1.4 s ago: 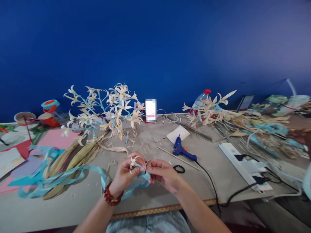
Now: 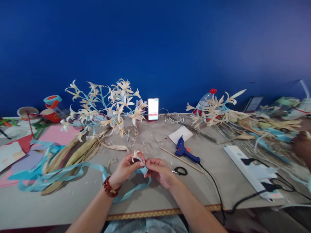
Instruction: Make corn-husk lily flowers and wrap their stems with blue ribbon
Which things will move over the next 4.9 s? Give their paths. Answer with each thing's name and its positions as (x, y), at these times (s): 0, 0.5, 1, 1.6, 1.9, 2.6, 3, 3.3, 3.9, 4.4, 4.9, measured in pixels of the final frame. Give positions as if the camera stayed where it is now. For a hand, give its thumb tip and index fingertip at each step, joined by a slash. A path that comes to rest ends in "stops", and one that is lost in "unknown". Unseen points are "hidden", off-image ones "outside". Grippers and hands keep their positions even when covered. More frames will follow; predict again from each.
small corn-husk lily flower: (137, 157) (137, 156) (138, 156) (149, 149) (150, 151) (150, 147) (146, 148) (145, 148) (142, 151) (138, 152) (142, 150)
left hand: (144, 162)/(144, 163) (144, 162)/(144, 163) (145, 163)/(144, 163) (141, 155)/(142, 152) (139, 154)/(139, 150) (141, 158)/(143, 148) (147, 162)/(145, 164) (148, 163)/(148, 164) (145, 160)/(145, 159) (143, 157)/(141, 159) (147, 162)/(145, 164)
right hand: (147, 164)/(148, 169) (146, 166)/(146, 171) (146, 164)/(147, 169) (155, 158)/(156, 160) (156, 161)/(156, 162) (153, 158)/(154, 160) (150, 158)/(152, 161) (149, 158)/(150, 161) (146, 161)/(147, 164) stops

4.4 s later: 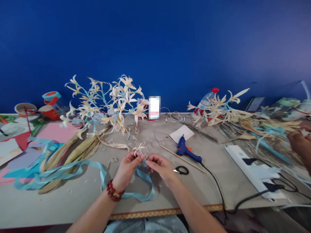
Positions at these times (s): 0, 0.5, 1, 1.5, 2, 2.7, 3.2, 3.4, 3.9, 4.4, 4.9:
small corn-husk lily flower: (139, 150) (143, 148) (137, 153) (137, 163) (139, 164) (139, 164) (138, 165) (137, 164) (138, 164) (139, 165) (139, 159)
black-handled scissors: (178, 170) (178, 170) (178, 170) (179, 176) (165, 198) (156, 191) (155, 191) (155, 191) (155, 190) (154, 190) (171, 172)
left hand: (144, 156)/(142, 157) (148, 161)/(146, 163) (145, 167)/(142, 169) (145, 173)/(142, 177) (147, 174)/(144, 178) (149, 176)/(144, 182) (148, 176)/(144, 181) (148, 175)/(143, 181) (148, 177)/(143, 182) (148, 177)/(143, 182) (127, 173)/(126, 177)
right hand: (146, 160)/(148, 165) (148, 159)/(149, 164) (178, 174)/(178, 169) (185, 181)/(186, 179) (164, 199)/(167, 209) (155, 196)/(161, 200) (153, 196)/(162, 201) (152, 197)/(162, 201) (151, 197)/(162, 199) (149, 197)/(161, 198) (167, 178)/(174, 178)

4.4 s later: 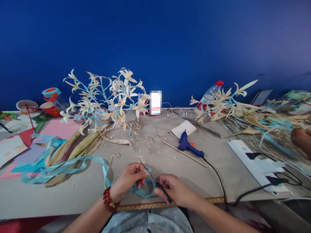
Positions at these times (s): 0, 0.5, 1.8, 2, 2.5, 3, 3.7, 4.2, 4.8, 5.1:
small corn-husk lily flower: (141, 160) (141, 154) (141, 154) (141, 154) (143, 153) (142, 142) (138, 146) (137, 147) (136, 149) (136, 150)
long light blue ribbon: (105, 166) (103, 165) (81, 163) (78, 162) stops
black-handled scissors: (157, 184) (173, 166) (177, 165) stops
left hand: (150, 171)/(145, 176) (130, 167)/(129, 171) unknown
right hand: (152, 190)/(163, 191) (169, 172)/(176, 173) (151, 155)/(148, 155) (150, 156)/(148, 156) (150, 153)/(145, 153) (147, 152)/(147, 155) (146, 159)/(146, 157) (148, 158)/(148, 158) stops

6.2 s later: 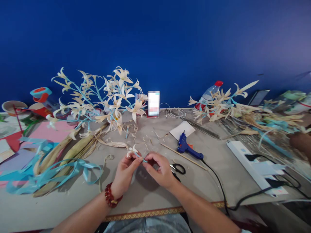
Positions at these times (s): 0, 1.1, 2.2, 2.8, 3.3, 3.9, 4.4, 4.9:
small corn-husk lily flower: (134, 153) (135, 152) (135, 152) (134, 154) (133, 152) (130, 144) (138, 112) (135, 114)
left hand: (141, 158)/(138, 160) (142, 159)/(140, 160) (142, 159)/(141, 159) (141, 159)/(141, 158) (141, 158)/(141, 158) (139, 153)/(138, 151) (144, 133)/(143, 136) (143, 126)/(142, 126)
right hand: (144, 164)/(146, 165) (146, 161)/(146, 168) (147, 160)/(148, 165) (147, 158)/(147, 165) (145, 159)/(147, 166) (145, 157)/(147, 165) (147, 157)/(149, 164) (148, 156)/(150, 163)

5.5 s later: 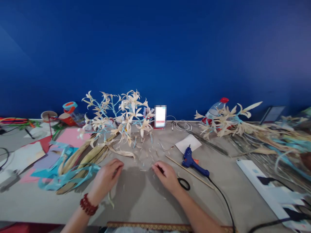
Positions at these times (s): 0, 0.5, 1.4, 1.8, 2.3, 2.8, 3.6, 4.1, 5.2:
pale corn husk piece: (124, 153) (123, 154) (148, 182) (148, 179) (147, 174) (147, 174) (146, 171) (143, 176) hidden
thin corn husk strip: hidden hidden hidden hidden hidden hidden hidden (153, 179) (161, 172)
left hand: (122, 167)/(126, 168) (118, 159)/(123, 153) (146, 178)/(145, 165) (148, 174)/(148, 178) (147, 174)/(148, 174) (150, 184)/(149, 178) (150, 183)/(148, 180) (148, 181)/(147, 178) (153, 182)/(153, 187)
right hand: (153, 165)/(155, 173) (152, 167)/(153, 173) (148, 182)/(154, 184) (152, 180)/(154, 185) (148, 184)/(153, 186) (149, 186)/(153, 187) (148, 185)/(152, 187) (154, 187)/(158, 188) (169, 175)/(167, 175)

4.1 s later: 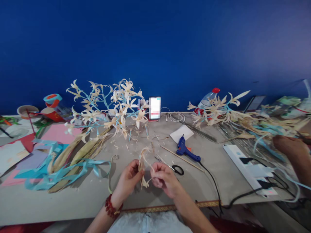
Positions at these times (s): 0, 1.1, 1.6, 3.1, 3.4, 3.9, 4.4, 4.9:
thin corn husk strip: (151, 168) (158, 161) (155, 159) (156, 163) (151, 163) (150, 167) (152, 167) (153, 174)
thin wooden stick: (182, 159) (182, 159) (182, 158) (150, 173) (149, 174) (153, 175) (150, 175) (162, 171)
left hand: (146, 171)/(144, 169) (151, 171)/(151, 176) (147, 169)/(149, 171) (150, 175)/(151, 179) (149, 177)/(150, 181) (146, 174)/(147, 178) (147, 176)/(149, 181) (143, 173)/(142, 177)
right hand: (152, 176)/(156, 176) (165, 163)/(164, 163) (186, 160)/(185, 162) (151, 173)/(153, 186) (151, 175)/(154, 187) (155, 174)/(156, 190) (153, 175)/(155, 189) (164, 170)/(161, 185)

